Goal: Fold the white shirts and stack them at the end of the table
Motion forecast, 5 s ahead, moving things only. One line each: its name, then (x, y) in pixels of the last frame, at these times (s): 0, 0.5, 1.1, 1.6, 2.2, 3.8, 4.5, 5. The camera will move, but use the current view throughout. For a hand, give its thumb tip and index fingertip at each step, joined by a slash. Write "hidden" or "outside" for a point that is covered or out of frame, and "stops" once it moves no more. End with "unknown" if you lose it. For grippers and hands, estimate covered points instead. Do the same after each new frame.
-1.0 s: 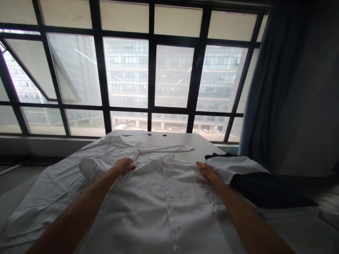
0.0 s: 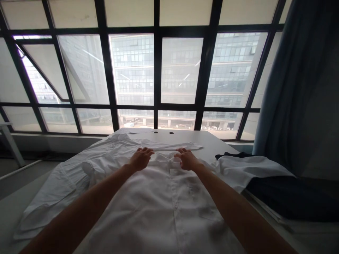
white collared shirt with chest pocket: (171, 201) (172, 196) (172, 192) (171, 191) (171, 193) (169, 193) (161, 199) (167, 212)
left hand: (149, 157)/(155, 154) (167, 161)/(164, 160) (163, 152)/(159, 148) (159, 146)/(157, 138) (149, 160)/(142, 161) (98, 144)/(96, 144) (117, 117)/(117, 116) (150, 160)/(150, 156)
right hand: (182, 163)/(173, 156) (173, 159)/(177, 159) (181, 151)/(181, 147) (179, 151)/(180, 146) (193, 156)/(199, 157) (170, 190)/(170, 178) (133, 153)/(138, 147) (207, 205)/(203, 195)

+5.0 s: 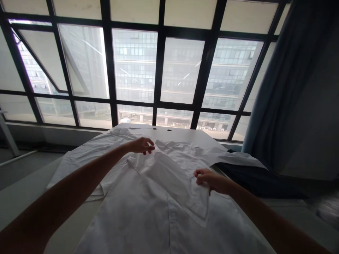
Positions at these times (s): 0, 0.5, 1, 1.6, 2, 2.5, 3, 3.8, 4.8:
white collared shirt with chest pocket: (167, 189) (168, 192) (168, 192) (168, 193) (170, 194) (168, 187) (168, 177) (168, 183) (169, 186)
left hand: (154, 150)/(154, 148) (131, 165)/(138, 157) (128, 160)/(134, 160) (163, 187)/(166, 185) (172, 203)/(169, 203) (154, 165)/(153, 158) (151, 147)/(149, 144) (149, 165)/(149, 159) (150, 158)/(147, 153)
right hand: (198, 184)/(196, 178) (212, 211)/(209, 206) (227, 227)/(221, 224) (198, 197)/(197, 192) (201, 197)/(197, 192) (190, 226)/(177, 201) (185, 214)/(174, 203) (186, 229)/(172, 203) (188, 207)/(180, 192)

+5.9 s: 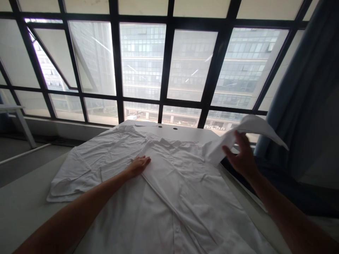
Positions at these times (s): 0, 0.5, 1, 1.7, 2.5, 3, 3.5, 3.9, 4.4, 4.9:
white collared shirt with chest pocket: (171, 189) (171, 202) (172, 205) (161, 183) (162, 185) (168, 192) (173, 201) (175, 210) (185, 216) (185, 215)
left hand: (151, 159)/(152, 160) (145, 183)/(147, 174) (135, 212)/(140, 207) (162, 226)/(176, 202) (161, 232)/(175, 202) outside/(170, 230) (135, 179)/(134, 169) (115, 207)/(106, 205) (156, 214)/(146, 226) (173, 230)/(160, 241)
right hand: (223, 149)/(232, 135) (191, 202)/(182, 187) (193, 207)/(186, 206) (178, 160)/(180, 154) (188, 164)/(189, 158) (206, 162)/(210, 162) (221, 191)/(225, 191) (237, 214)/(228, 200) (230, 206)/(221, 195) (215, 200)/(207, 186)

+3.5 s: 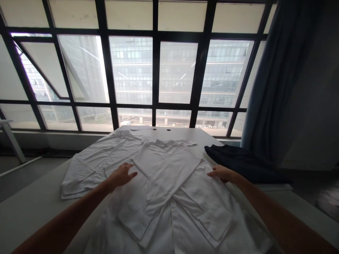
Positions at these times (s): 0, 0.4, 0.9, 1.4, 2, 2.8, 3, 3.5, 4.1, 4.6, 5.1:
white collared shirt with chest pocket: (169, 187) (170, 191) (178, 193) (178, 193) (172, 194) (173, 194) (173, 193) (175, 194) (174, 199) (171, 189) (170, 185)
left hand: (136, 173)/(134, 166) (122, 195)/(115, 195) (156, 192)/(149, 200) (169, 203)/(160, 211) (172, 196)/(164, 205) (166, 227)/(172, 193) (173, 251)/(179, 205) (176, 253)/(181, 206) (171, 214)/(170, 206) (184, 222)/(189, 199) (179, 203)/(183, 185)
right hand: (206, 175)/(210, 175) (216, 187)/(211, 180) (210, 181)/(205, 176) (199, 179)/(195, 171) (178, 192)/(173, 178) (177, 196)/(175, 180) (177, 198)/(176, 181) (183, 207)/(178, 188) (186, 202)/(185, 200) (176, 162)/(174, 156) (174, 152)/(175, 147)

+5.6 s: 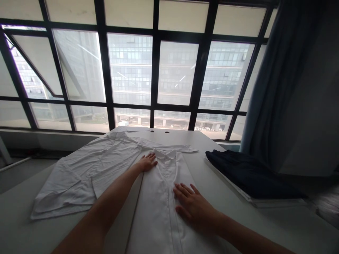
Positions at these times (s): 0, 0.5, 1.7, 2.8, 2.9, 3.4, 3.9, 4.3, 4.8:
white collared shirt with chest pocket: (165, 196) (171, 202) (172, 180) (169, 188) (170, 189) (171, 186) (170, 188) (175, 207) (177, 240)
left hand: (157, 162)/(156, 156) (144, 180)/(149, 171) unknown
right hand: (174, 207)/(170, 190) (199, 188)/(190, 179) (195, 183)/(196, 197) (196, 192)/(195, 180) (197, 193)/(194, 184) (174, 203)/(173, 185) (189, 192)/(190, 181) (189, 201)/(197, 203) (175, 212)/(174, 198)

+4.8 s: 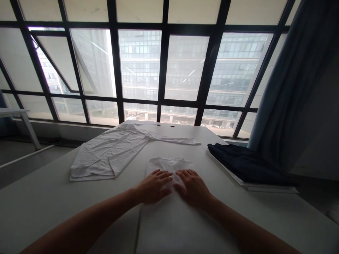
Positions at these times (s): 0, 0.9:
left hand: (172, 192)/(176, 180) (155, 170)/(155, 162)
right hand: (175, 183)/(175, 175) (192, 168)/(198, 170)

